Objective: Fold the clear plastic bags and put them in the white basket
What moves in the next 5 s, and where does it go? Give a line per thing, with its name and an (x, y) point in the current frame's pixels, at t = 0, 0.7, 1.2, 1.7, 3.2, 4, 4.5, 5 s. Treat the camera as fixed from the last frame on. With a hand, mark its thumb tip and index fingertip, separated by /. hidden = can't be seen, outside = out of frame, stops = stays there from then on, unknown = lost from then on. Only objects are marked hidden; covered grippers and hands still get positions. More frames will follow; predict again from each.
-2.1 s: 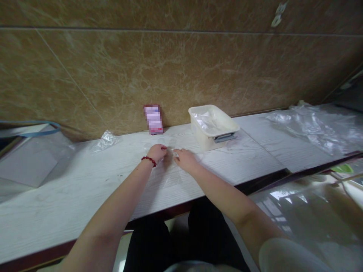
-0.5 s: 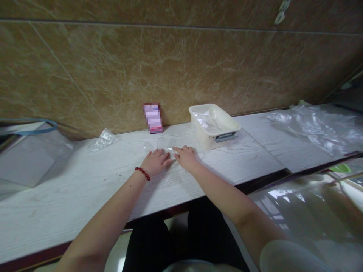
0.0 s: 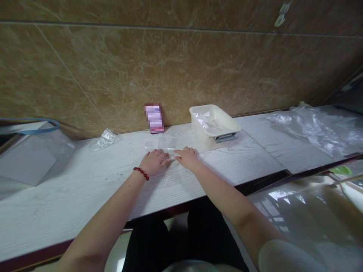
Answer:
clear plastic bag: (170, 159) (170, 158) (164, 162) (164, 164) (156, 158) (156, 155) stops
left hand: (170, 161)/(169, 155) (170, 163)/(170, 156) (143, 195)/(148, 184) (146, 188)/(149, 186) (143, 155)/(139, 151) (143, 152)/(144, 153) stops
right hand: (176, 157)/(175, 151) (174, 151)/(170, 145) (180, 159)/(176, 154) (179, 165)/(175, 157) (169, 156)/(169, 157) (167, 168)/(162, 153) (162, 160)/(162, 157) (164, 148)/(167, 151)

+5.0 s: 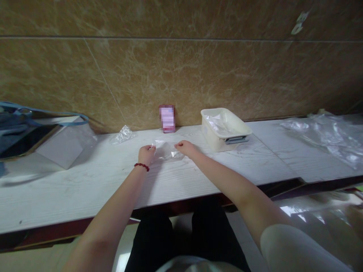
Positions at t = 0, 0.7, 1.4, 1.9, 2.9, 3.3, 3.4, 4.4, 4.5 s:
clear plastic bag: (166, 150) (165, 150) (168, 151) (167, 150) (171, 148) (173, 149) (172, 150) (174, 150) (176, 149)
left hand: (156, 147)/(155, 150) (156, 148)/(150, 142) (157, 151)/(157, 146) (157, 150)/(159, 145) (171, 154)/(165, 147) (172, 157)/(166, 147) (172, 157)/(166, 147) (167, 153)/(160, 145) (169, 152)/(164, 144)
right hand: (175, 146)/(177, 149) (176, 148)/(175, 139) (179, 148)/(176, 142) (179, 147)/(174, 143) (181, 147)/(177, 141) (182, 145)/(179, 141) (181, 147)/(180, 142) (189, 144)/(185, 141) (190, 145)/(187, 142)

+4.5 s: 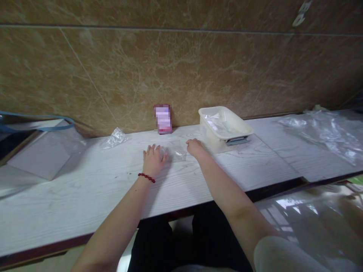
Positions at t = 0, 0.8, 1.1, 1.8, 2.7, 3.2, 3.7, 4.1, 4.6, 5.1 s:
clear plastic bag: (173, 152) (175, 152) (175, 151) (173, 153) (173, 153) (175, 153) (178, 154) (177, 153) (169, 156) (171, 170)
right hand: (189, 146)/(185, 144) (177, 149)/(178, 144) (177, 145)/(178, 142) (175, 152)/(173, 144) (176, 150)/(173, 144) (180, 149)/(181, 142) (185, 162)/(182, 153) (184, 159)/(182, 158) (185, 153)/(187, 142) (180, 165)/(179, 165)

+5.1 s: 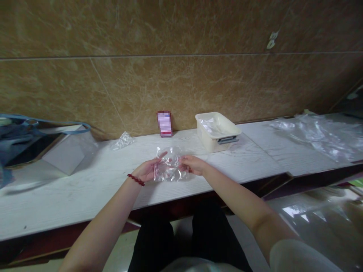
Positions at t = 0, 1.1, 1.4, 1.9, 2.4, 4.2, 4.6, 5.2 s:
clear plastic bag: (171, 165) (176, 162) (178, 160) (180, 163) (201, 147) hidden (216, 129) (214, 129)
left hand: (162, 160)/(167, 152) (170, 165)/(166, 161) (170, 166)/(166, 159) (172, 172)/(172, 161) (193, 156)/(196, 143) unknown
right hand: (178, 161)/(178, 161) (191, 155)/(187, 155) (187, 166)/(190, 150) (191, 166)/(191, 150) (213, 148)/(213, 139) unknown

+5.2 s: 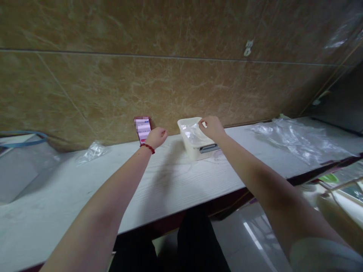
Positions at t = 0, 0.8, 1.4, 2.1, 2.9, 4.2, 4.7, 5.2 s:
clear plastic bag: (93, 152) (91, 153) (94, 152) (86, 153) (121, 181) (139, 159) (136, 133) (137, 160)
left hand: (167, 132)/(166, 136) (86, 159)/(85, 157) (93, 151)/(92, 152) (85, 145)/(80, 150) (120, 147)/(126, 151) (122, 149)/(123, 151) (124, 120)/(122, 121) (129, 150)/(125, 147)
right hand: (201, 124)/(200, 125) (154, 158)/(153, 159) (154, 156)/(153, 157) (155, 157)/(154, 158) (122, 160)/(123, 157) (144, 134)/(147, 137) (139, 115)/(140, 116) (144, 146)/(145, 146)

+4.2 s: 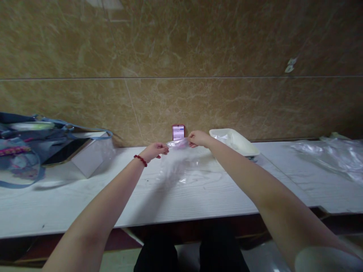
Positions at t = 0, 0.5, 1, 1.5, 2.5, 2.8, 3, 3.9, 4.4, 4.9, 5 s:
clear plastic bag: (180, 160) (178, 138) (179, 160) (179, 170) (179, 173) (180, 175) (180, 176) (179, 176) (179, 177) stops
left hand: (169, 150)/(168, 151) (170, 126)/(169, 127) (173, 151)/(170, 148) (171, 159)/(169, 156) (167, 166)/(163, 159) (161, 163)/(157, 163) (162, 161)/(161, 162) (159, 161)/(159, 162) (166, 161)/(161, 156) (171, 168)/(167, 160) (170, 171)/(166, 164)
right hand: (185, 139)/(187, 142) (183, 123)/(182, 124) (185, 150)/(186, 149) (187, 183)/(187, 184) (181, 169)/(183, 160) unknown

